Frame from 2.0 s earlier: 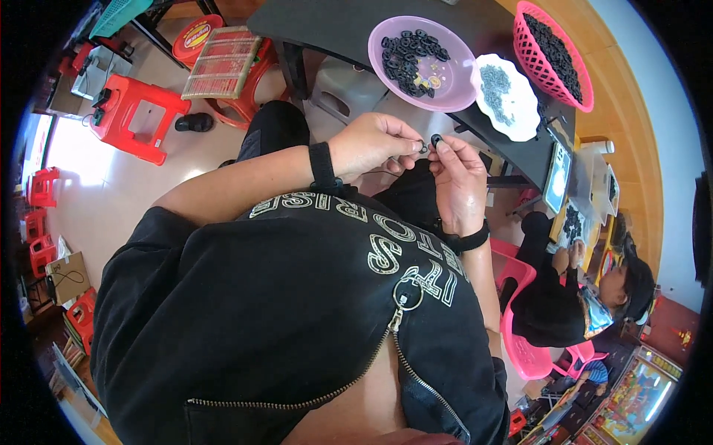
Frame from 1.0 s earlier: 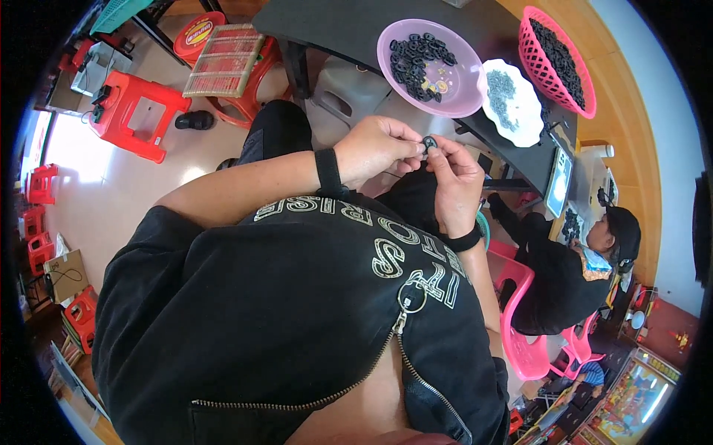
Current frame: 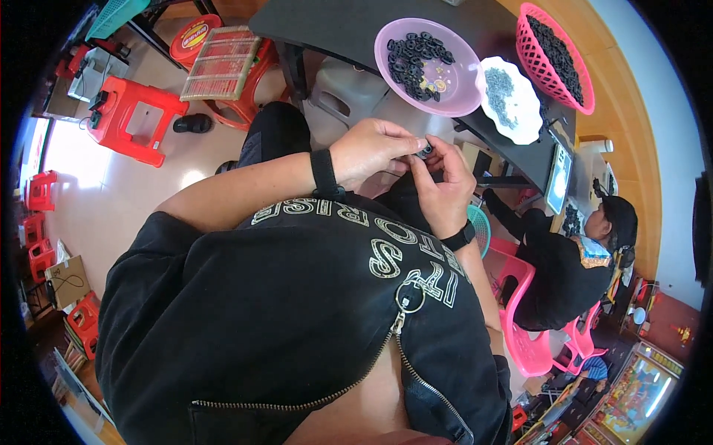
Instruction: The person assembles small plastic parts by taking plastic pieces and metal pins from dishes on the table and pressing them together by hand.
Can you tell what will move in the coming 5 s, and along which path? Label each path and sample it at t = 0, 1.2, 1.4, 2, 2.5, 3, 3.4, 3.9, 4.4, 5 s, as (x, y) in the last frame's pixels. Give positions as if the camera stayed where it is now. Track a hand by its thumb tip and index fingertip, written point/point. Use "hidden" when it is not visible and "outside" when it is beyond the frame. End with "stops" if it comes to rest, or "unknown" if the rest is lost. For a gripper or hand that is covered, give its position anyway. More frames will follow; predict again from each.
black oval plastic housing: hidden hidden hidden hidden hidden hidden (374, 142) (390, 149) (403, 153) (418, 157)
small black plastic insert: hidden hidden hidden hidden hidden hidden (445, 90) (401, 142) hidden hidden
left hand: (421, 141)/(420, 150) (418, 146)/(420, 155) (412, 137)/(418, 144) (393, 136)/(406, 133) (390, 136)/(405, 131) (382, 135)/(398, 125) (387, 127)/(401, 124) (403, 125)/(419, 132) (408, 132)/(424, 140) (413, 148)/(419, 153)
right hand: (416, 158)/(429, 139) (417, 156)/(427, 148) (420, 158)/(429, 148) (528, 104)/(531, 96) (467, 95)/(469, 85) (440, 94)/(441, 90) (445, 93)/(446, 93) (413, 143)/(411, 136) (401, 158)/(401, 146) (499, 128)/(498, 126)

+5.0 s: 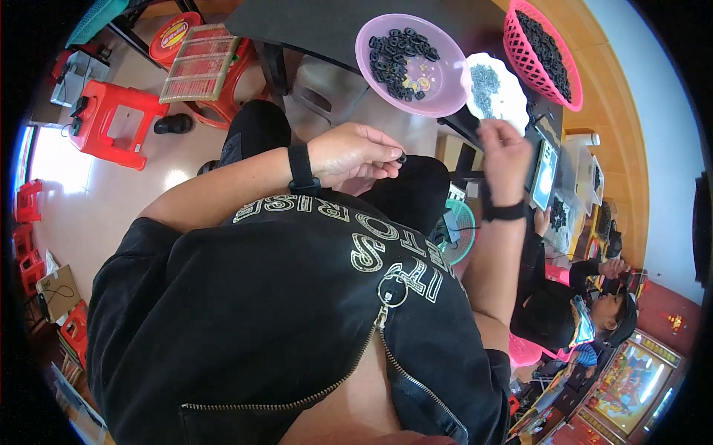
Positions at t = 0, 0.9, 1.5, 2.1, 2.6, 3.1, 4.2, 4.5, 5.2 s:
black oval plastic housing: (401, 159) (394, 146) (391, 159) (389, 169) (388, 168) (388, 169) (385, 173) (383, 172) (367, 148)
thin metal pin: hidden hidden (404, 151) (400, 161) (404, 161) (404, 165) (399, 166) (394, 165) hidden
left hand: (396, 150)/(403, 154) (390, 135)/(396, 143) (397, 143)/(402, 150) (395, 153)/(398, 160) (397, 152)/(398, 158) (398, 154)/(400, 164) (398, 157)/(396, 167) (395, 155)/(393, 166) (371, 136)/(384, 132)
right hand: (485, 127)/(483, 125) (512, 109)/(509, 110) (408, 150)/(409, 148) (407, 163)/(407, 162) (410, 165)/(408, 162) (409, 168)/(408, 163) (403, 172)/(407, 168) (403, 169)/(407, 166) (502, 84)/(504, 75)

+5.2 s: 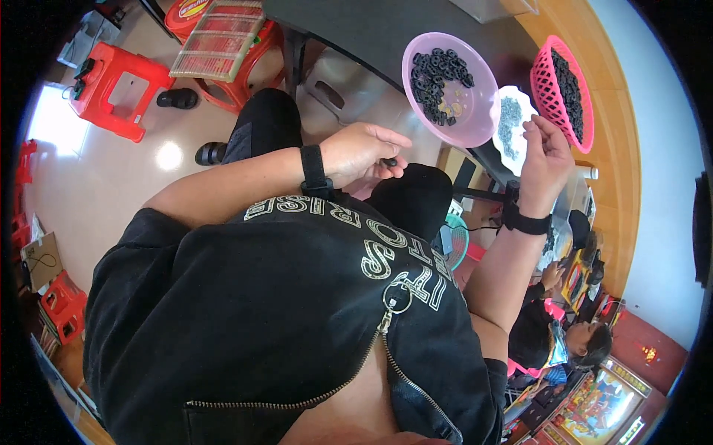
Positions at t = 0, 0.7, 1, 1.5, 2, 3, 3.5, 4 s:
black oval plastic housing: (390, 162) hidden hidden hidden (411, 176) hidden hidden hidden
small black plastic insert: hidden (398, 152) (407, 150) (412, 160) (399, 170) (418, 176) (427, 179) (429, 177)
left hand: (397, 151)/(409, 149) (395, 149)/(408, 142) (398, 145)/(407, 142) (407, 154)/(414, 155) (419, 155)/(429, 165) (418, 161)/(423, 177) (423, 178)/(424, 185) (427, 180)/(425, 185)
right hand: (530, 124)/(533, 116) (459, 113)/(458, 111) (459, 112)/(460, 111) (457, 159)/(458, 148) (430, 177)/(430, 174) (409, 195)/(409, 189) (432, 184)/(430, 181) (435, 185)/(432, 182)

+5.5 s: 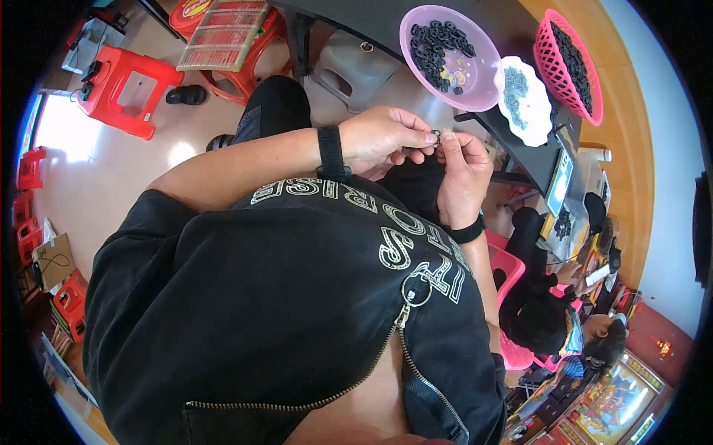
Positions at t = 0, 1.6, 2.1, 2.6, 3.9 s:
black oval plastic housing: hidden (410, 139) (410, 149) (410, 149) (428, 149)
small black plastic insert: (436, 137) (433, 122) (435, 136) (448, 145) (439, 150)
left hand: (432, 136)/(432, 145) (427, 122)/(432, 126) (427, 129)/(434, 136) (420, 144)/(433, 141) (426, 141)/(432, 141)
right hand: (448, 133)/(444, 138) (427, 139)/(434, 132) (436, 142)/(439, 131) (448, 147)/(451, 150) (441, 155)/(443, 148)

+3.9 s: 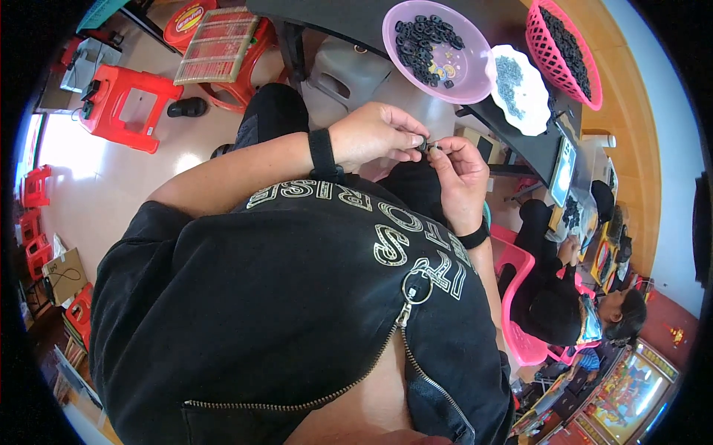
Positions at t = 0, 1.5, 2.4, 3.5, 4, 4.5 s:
black oval plastic housing: (422, 146) (417, 143) (430, 150) (426, 154) (426, 157) (425, 164)
left hand: (419, 137)/(426, 137) (413, 141)/(422, 134) (426, 141)/(424, 150) (424, 142)/(420, 155) (425, 148)/(419, 160) (421, 152)/(416, 167)
right hand: (435, 150)/(437, 144) (417, 153)/(421, 135) (423, 159)/(432, 137) (417, 163)/(426, 143) (418, 166)/(424, 144) (414, 169)/(423, 158)

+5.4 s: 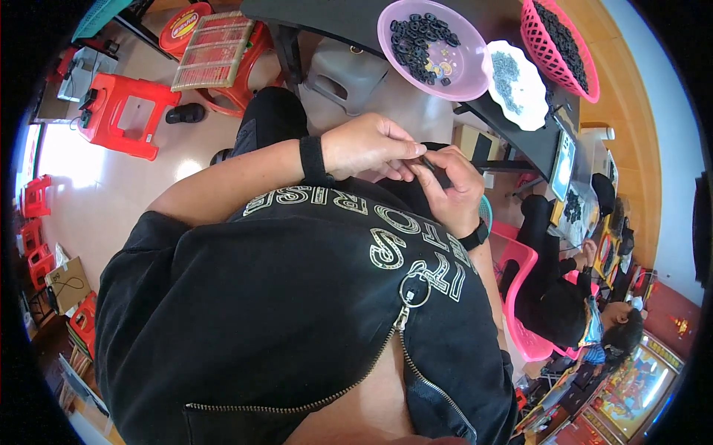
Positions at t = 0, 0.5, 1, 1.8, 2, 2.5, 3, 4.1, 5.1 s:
left hand: (422, 146)/(420, 163) (421, 152)/(420, 161) (417, 142)/(418, 151) (390, 124)/(402, 123) (389, 123)/(402, 122) (392, 123)/(405, 125) (392, 126)/(407, 127) (388, 116)/(406, 118) (420, 136)/(420, 141)
right hand: (417, 166)/(426, 161) (420, 160)/(424, 139) (412, 162)/(421, 136) (522, 90)/(525, 84) (519, 104)/(522, 98) (519, 104)/(519, 106) (516, 90)/(516, 86) (450, 81)/(456, 80) (442, 139)/(440, 131)

